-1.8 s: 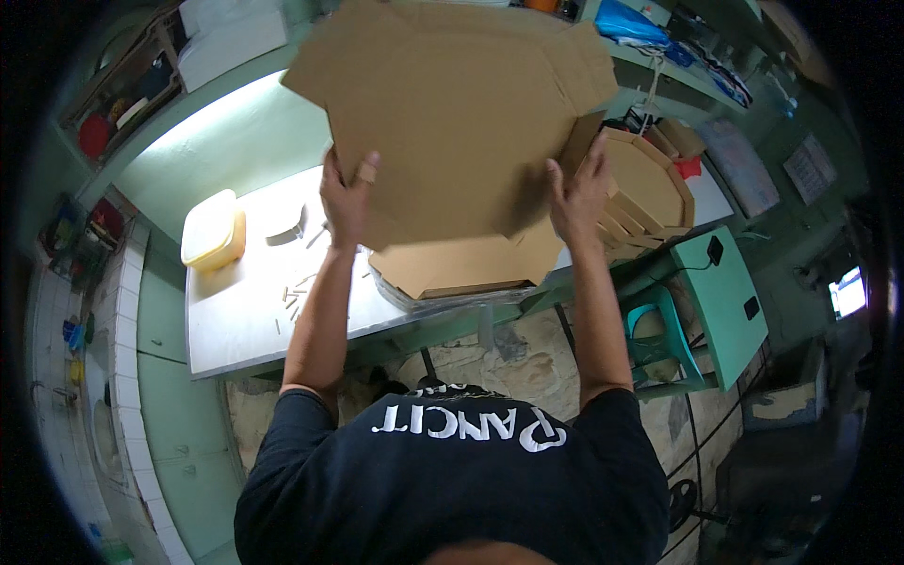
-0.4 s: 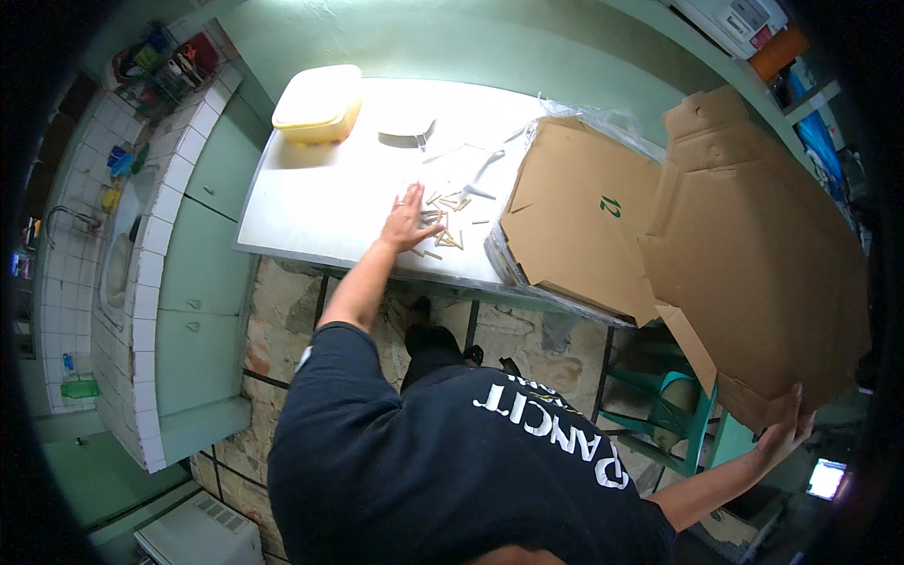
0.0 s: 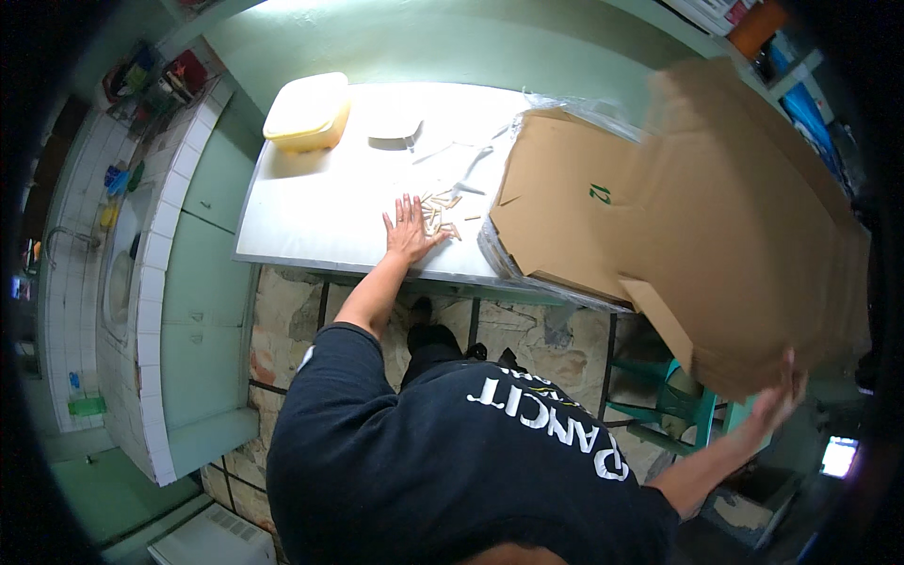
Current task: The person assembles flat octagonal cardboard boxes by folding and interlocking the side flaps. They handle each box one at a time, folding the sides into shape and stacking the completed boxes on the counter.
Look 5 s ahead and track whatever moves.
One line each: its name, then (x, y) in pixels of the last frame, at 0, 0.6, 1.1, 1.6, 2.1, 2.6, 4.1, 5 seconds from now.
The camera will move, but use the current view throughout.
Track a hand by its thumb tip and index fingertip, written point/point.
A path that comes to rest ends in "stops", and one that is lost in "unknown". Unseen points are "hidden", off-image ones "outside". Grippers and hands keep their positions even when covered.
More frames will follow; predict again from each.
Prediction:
octagonal brown cardboard box: (742, 233) (587, 206) (668, 167) (639, 160) (588, 204) (586, 204) (591, 196) (617, 175)
pile of small cardboard scraps: (439, 216) (485, 238) stops
left hand: (447, 232)/(410, 195) (525, 150)/(528, 162) (601, 131)/(570, 78) (530, 124)/(529, 112) (531, 172)/(523, 168) (542, 248)/(539, 240) (547, 248)/(547, 239) (510, 194)/(514, 187)
right hand: (788, 355)/(794, 346) (659, 238)/(671, 229) (752, 226)/(809, 224) (747, 229)/(747, 216) (653, 269)/(643, 243) (609, 261)/(608, 257) (594, 274)/(597, 264) (701, 288)/(725, 273)

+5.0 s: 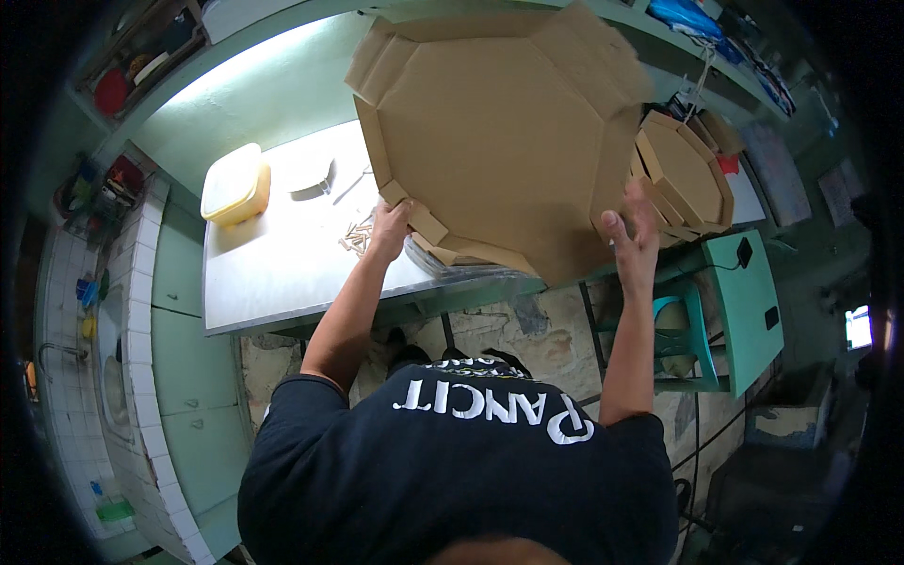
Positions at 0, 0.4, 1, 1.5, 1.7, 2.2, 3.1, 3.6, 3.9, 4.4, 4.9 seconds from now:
octagonal brown cardboard box: (492, 144) (525, 155) (503, 184) (497, 191) (497, 188) (497, 188) (497, 181) (498, 112) (478, 121) (518, 164) (522, 181)
left hand: (413, 201)/(417, 193) (430, 192)/(432, 185) (366, 200)/(366, 191) (456, 252)/(465, 233) (460, 246)/(459, 239) (465, 246)/(463, 238) (477, 250)/(475, 233) (450, 211)/(434, 197) (440, 202)/(440, 199) (432, 202)/(432, 190) (421, 193)/(425, 189)
right hand: (604, 209)/(628, 186) (595, 231)/(594, 218) (557, 230)/(557, 226) (553, 252)/(552, 237) (537, 236)/(536, 228) (531, 265)/(535, 233) (521, 252)/(522, 241) (501, 222)/(500, 215) (471, 244)/(467, 227) (600, 235)/(602, 220) (591, 225)/(588, 221)

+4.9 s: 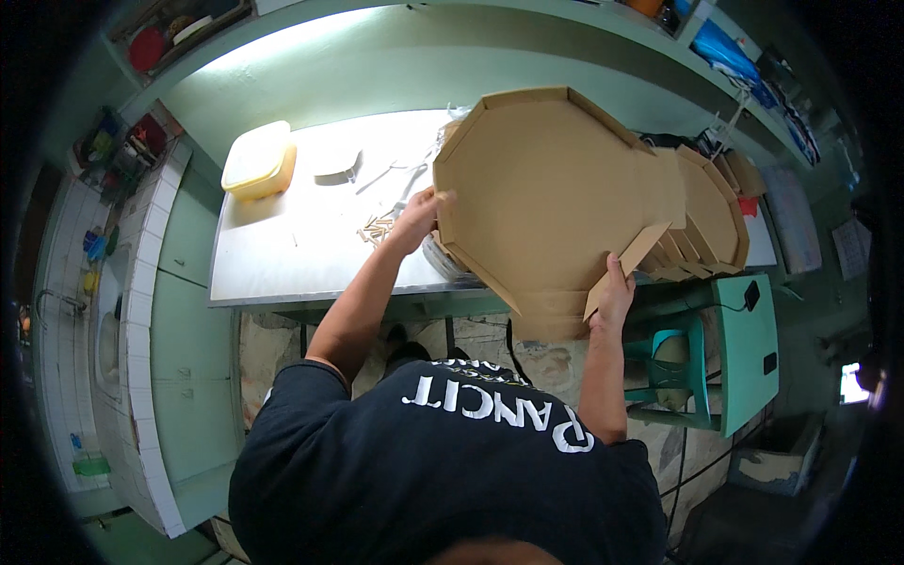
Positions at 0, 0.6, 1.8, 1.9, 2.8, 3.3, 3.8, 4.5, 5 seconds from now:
octagonal brown cardboard box: (551, 198) (519, 196) (538, 208) (540, 205) (537, 190) (536, 189) (559, 116) (568, 169) (537, 199)
left hand: (449, 196)/(453, 193) (400, 218)/(402, 217) (474, 243)/(485, 218) (484, 253)/(496, 231) (487, 245)/(489, 232) (500, 239)/(502, 228) (495, 214)/(484, 202) (477, 191)/(477, 177) (443, 176)/(448, 179)
right hand: (612, 251)/(609, 246) (578, 231)/(579, 230) (586, 278)/(585, 261) (579, 273)/(576, 258) (545, 265)/(555, 239) (541, 254)/(546, 243) (541, 224)/(541, 219) (653, 266)/(652, 235) (625, 250)/(611, 243)

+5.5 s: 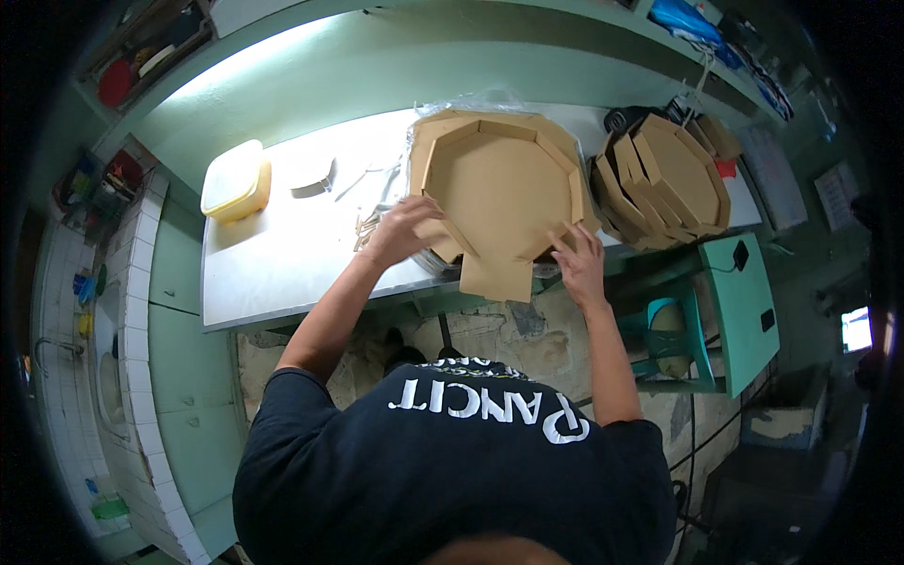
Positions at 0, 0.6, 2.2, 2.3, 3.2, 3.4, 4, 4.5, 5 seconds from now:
octagonal brown cardboard box: (501, 195) (493, 185) (484, 134) (487, 141) (528, 186) (553, 170) (685, 161) stops
octagonal brown cardboard box: (438, 130) (438, 130) (438, 130) (438, 130) (438, 130) (438, 130) (438, 130) (498, 185) (509, 168)
left hand: (436, 231)/(437, 214) (464, 237)/(464, 231) (427, 197)/(433, 195) (423, 198)/(428, 195) (433, 185)/(441, 188) (397, 191)/(403, 188) (401, 185)/(400, 186) (415, 178)/(412, 166) (386, 150)/(394, 149)
right hand: (559, 250)/(559, 233) (531, 262)/(534, 239) (514, 235)/(534, 210) (538, 236)/(572, 204) (625, 230)/(609, 226) (646, 218)/(636, 213) (728, 207)/(746, 220) (576, 193)/(585, 198) (607, 154)/(595, 143)

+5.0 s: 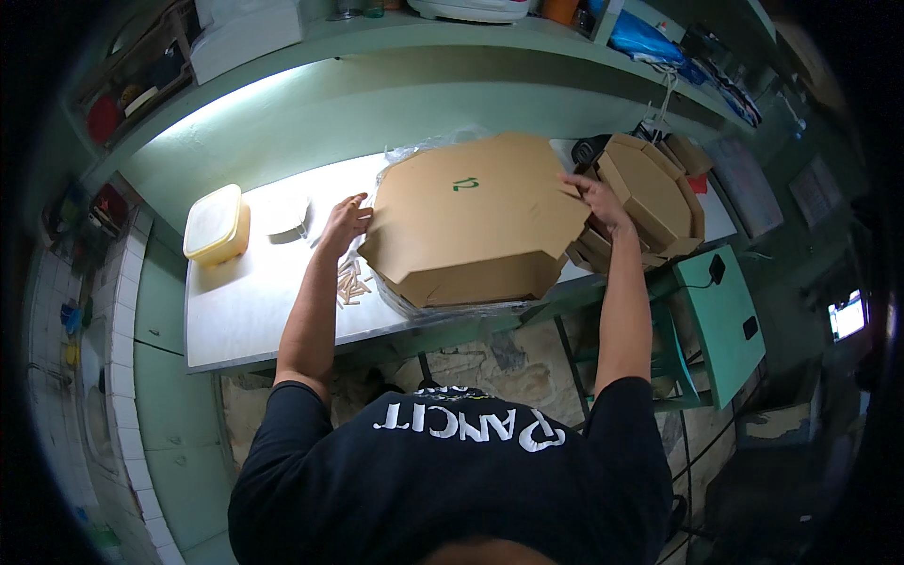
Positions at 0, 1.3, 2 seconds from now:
octagonal brown cardboard box: (473, 212) (581, 174) (464, 180)
left hand: (357, 198)/(365, 196) (380, 157)/(385, 148) (372, 213)/(374, 205)
right hand: (570, 190)/(558, 179) (626, 196)/(637, 168) (801, 348)/(851, 265)

